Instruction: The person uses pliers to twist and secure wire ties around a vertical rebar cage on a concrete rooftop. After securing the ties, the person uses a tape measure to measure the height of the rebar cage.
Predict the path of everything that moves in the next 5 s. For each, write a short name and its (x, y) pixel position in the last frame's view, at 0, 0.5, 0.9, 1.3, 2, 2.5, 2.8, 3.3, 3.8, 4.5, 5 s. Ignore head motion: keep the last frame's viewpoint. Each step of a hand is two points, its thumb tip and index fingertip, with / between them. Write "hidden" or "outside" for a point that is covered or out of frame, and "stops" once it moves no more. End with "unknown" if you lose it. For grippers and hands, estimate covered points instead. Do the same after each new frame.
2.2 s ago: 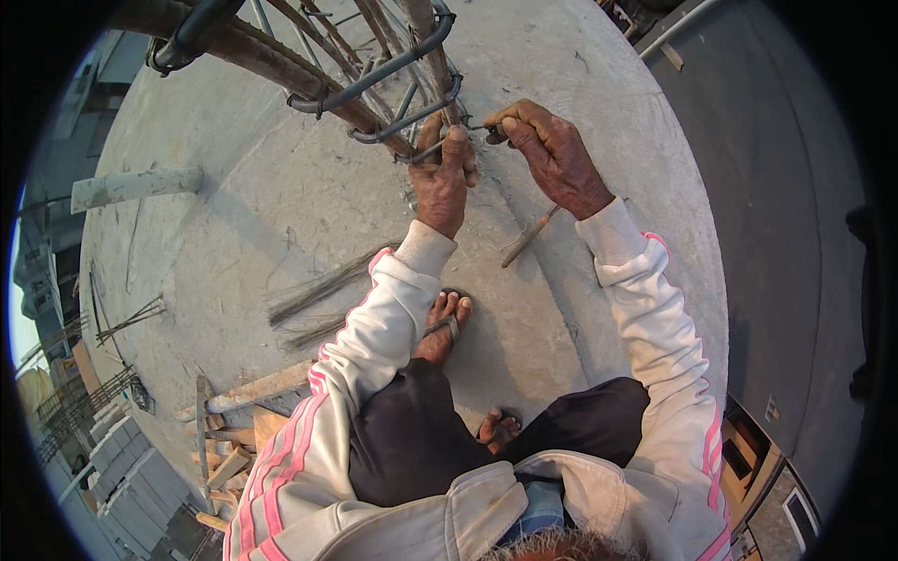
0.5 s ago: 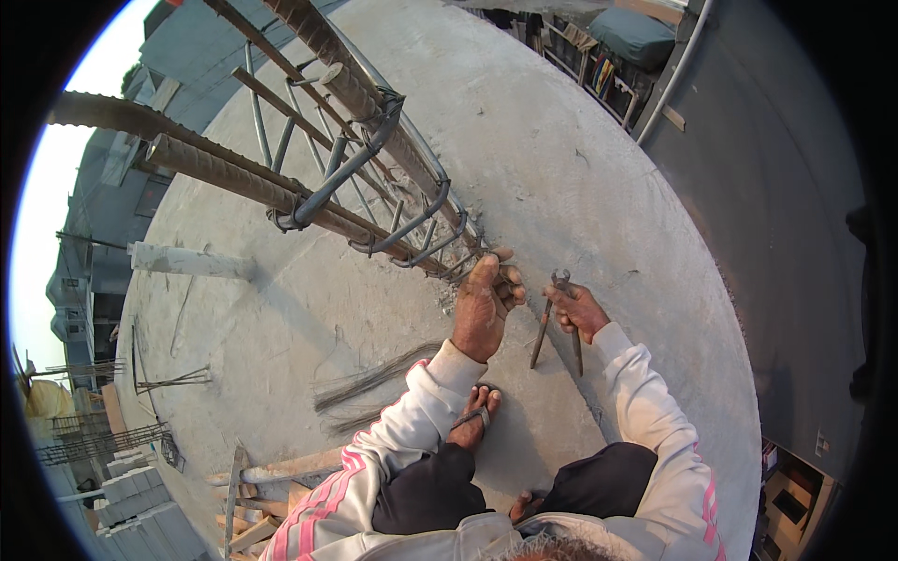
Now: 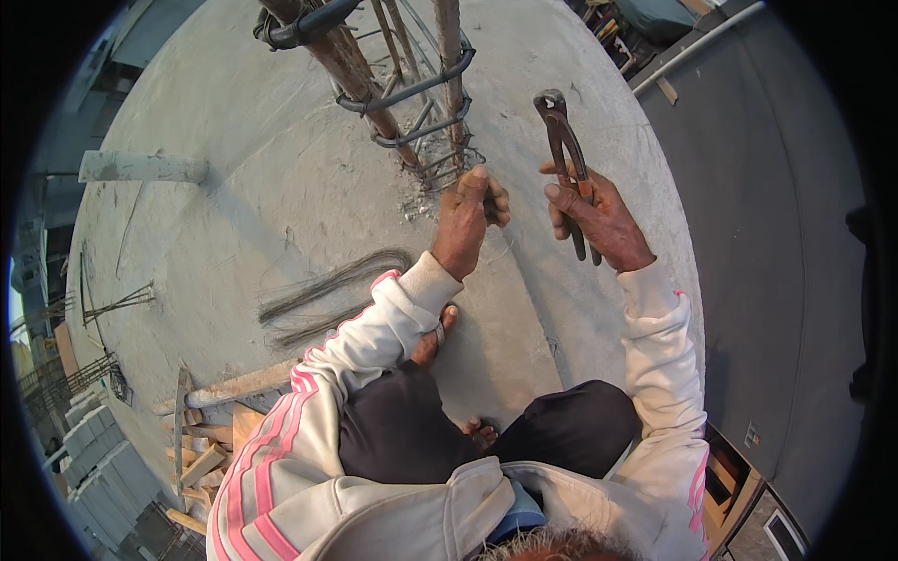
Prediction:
rusty steel pliers: (567, 165) (532, 173) (532, 165) (521, 219) (527, 217) (514, 210) (539, 206) (531, 203) stops
short tie wire: (474, 161) (481, 153) (481, 151) (480, 155) (480, 157) (480, 152) (490, 155) stops
left hand: (475, 165)/(497, 193) (486, 167)/(504, 198) (488, 166)/(504, 197) (464, 171)/(490, 199) (511, 147)/(512, 178) (509, 150)/(516, 185) (522, 144)/(524, 180) (524, 163)/(530, 179) (524, 161)/(530, 175) (525, 154)/(533, 185) (549, 179)/(551, 195)
right hand: (548, 187)/(542, 181) (549, 201)/(551, 180) (556, 183)/(554, 160) (501, 234)/(512, 234) (537, 257)/(553, 231) (520, 258)/(527, 269) (551, 256)/(568, 222) (536, 252)/(546, 249) (551, 231)/(562, 220) (540, 236)/(551, 217) (531, 233)/(546, 234)

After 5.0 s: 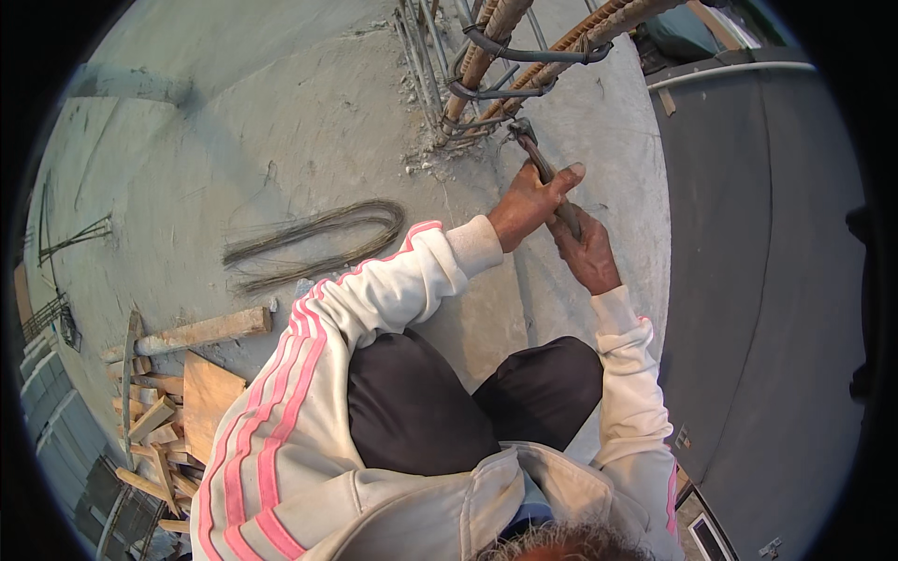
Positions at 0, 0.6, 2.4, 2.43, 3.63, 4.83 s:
rusty steel pliers: (549, 178) (562, 208) (552, 201) (551, 201) (554, 198) (543, 380)
left hand: (580, 170)/(567, 182) (311, 260)/(336, 214) (554, 534)/(570, 493) (556, 531)/(571, 490) (540, 537)/(556, 499) (435, 356)/(478, 341)
right hand: (544, 215)/(552, 217) (560, 224)/(529, 209) (548, 212)/(550, 201) (543, 216)/(551, 197) (563, 214)/(556, 232) (560, 378)/(567, 382)

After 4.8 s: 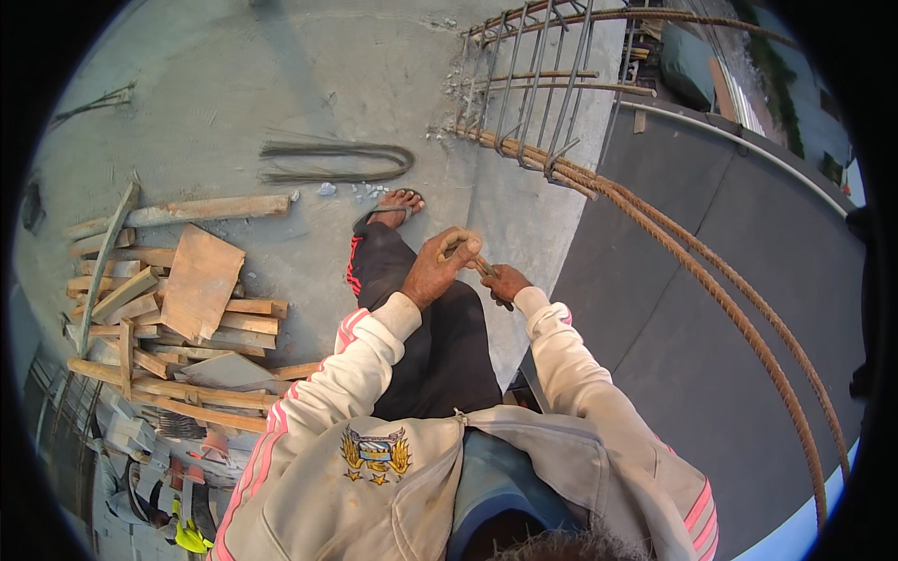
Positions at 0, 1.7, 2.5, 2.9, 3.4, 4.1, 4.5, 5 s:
rusty steel pliers: (485, 272) hidden (297, 84) (166, 129) (166, 129) (166, 129) hidden hidden
right hand: (486, 281)/(488, 286) (430, 263)/(443, 271) (176, 67)/(190, 51) (146, 31)/(163, 16) outside unknown

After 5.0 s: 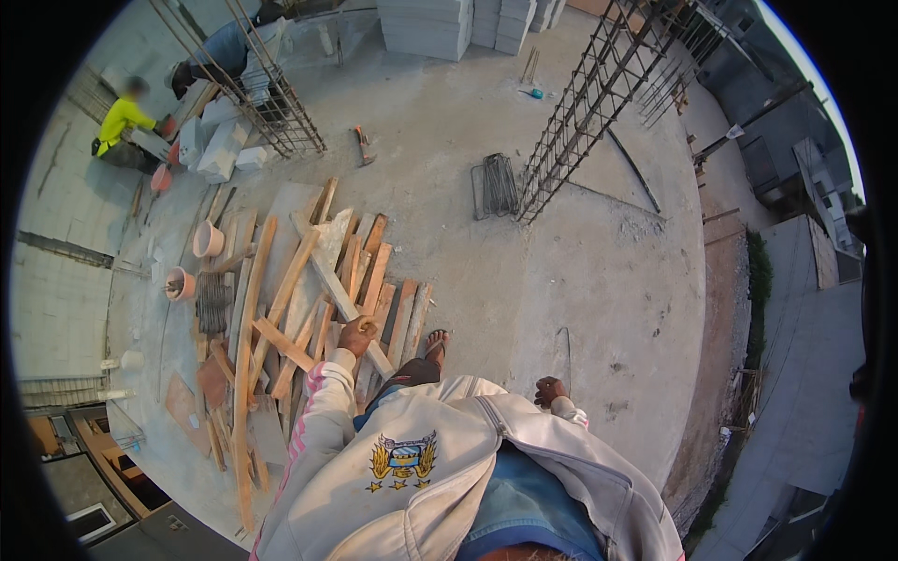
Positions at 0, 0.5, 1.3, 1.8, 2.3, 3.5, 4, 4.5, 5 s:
blue tape measure: (536, 93) (536, 93) (536, 93) (536, 93) (536, 93) (535, 99) (535, 60) (592, 46) (635, 69)
left hand: (375, 329)/(374, 325) (400, 260)/(398, 261) (393, 161)/(388, 168) (426, 59)/(425, 62) (488, 67)/(484, 71) (530, 102)/(535, 99) (536, 58)/(530, 70) (590, 41)/(594, 58) (638, 65)/(636, 83)
right hand: (536, 384)/(535, 385) (530, 337)/(531, 339) (512, 164)/(511, 165) (520, 149)/(520, 155) (552, 102)/(551, 107) (537, 109)/(538, 112) (527, 76)/(524, 75) (592, 52)/(584, 54) (638, 78)/(627, 76)

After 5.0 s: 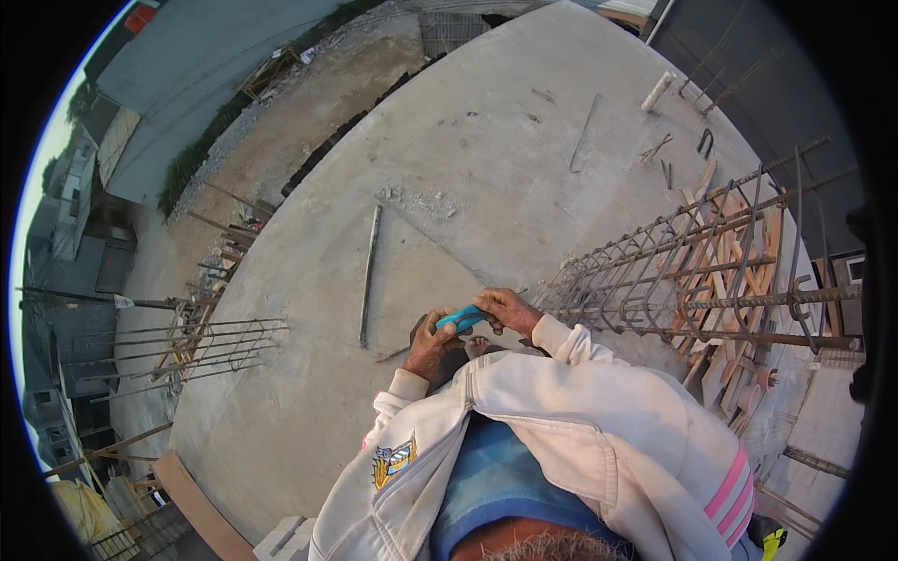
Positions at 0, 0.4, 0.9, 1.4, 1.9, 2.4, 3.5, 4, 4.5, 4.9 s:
blue tape measure: (460, 320) (433, 235) (451, 167) (532, 109) (591, 93) (628, 45) outside outside (725, 15) (733, 27)
left hand: (452, 323)/(453, 306) (424, 207)/(453, 224) (463, 166)/(461, 163) (541, 116)/(535, 113) (604, 89)/(604, 103) (632, 64)/(623, 71) outside outside (726, 18)/(723, 15) (737, 30)/(735, 27)
right hand: (474, 299)/(485, 315) (451, 217)/(462, 229) (481, 162)/(481, 183) (543, 106)/(546, 122) (604, 93)/(604, 102) (706, 82)/(705, 88) (770, 170)/(765, 165) (723, 128)/(721, 128) (724, 118)/(723, 115) (738, 124)/(738, 121)

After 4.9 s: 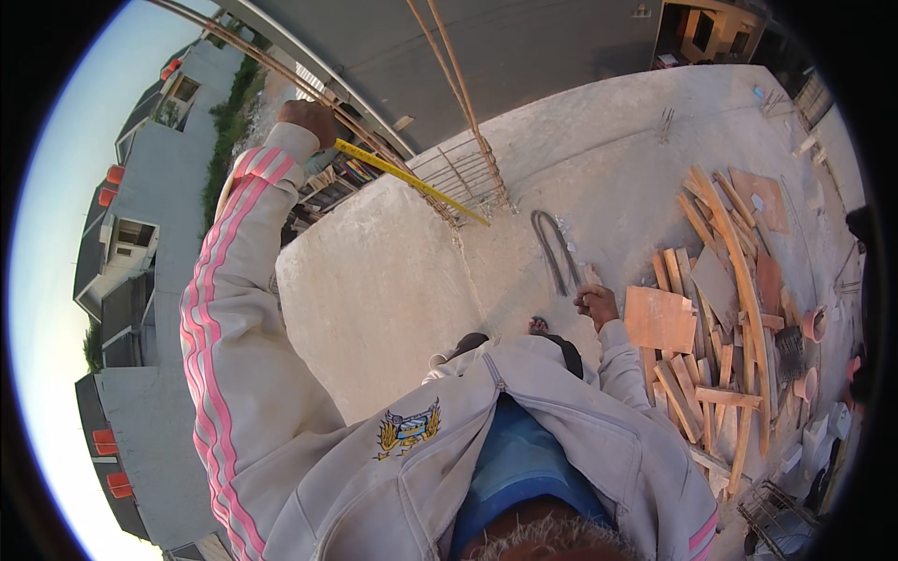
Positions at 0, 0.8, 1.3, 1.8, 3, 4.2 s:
blue tape measure: (317, 149) (331, 145) (338, 143) (327, 130) (333, 130) (313, 140)
left hand: (325, 135)/(315, 133) (339, 141)/(333, 141) (344, 142)/(339, 140) (343, 141)/(343, 136) (347, 126)/(341, 125) (330, 128)/(320, 129)
right hand: (584, 300)/(578, 291) (592, 314)/(590, 307) (579, 308)/(579, 304) (521, 290)/(520, 286) (426, 234)/(426, 234) (432, 297)/(431, 297)

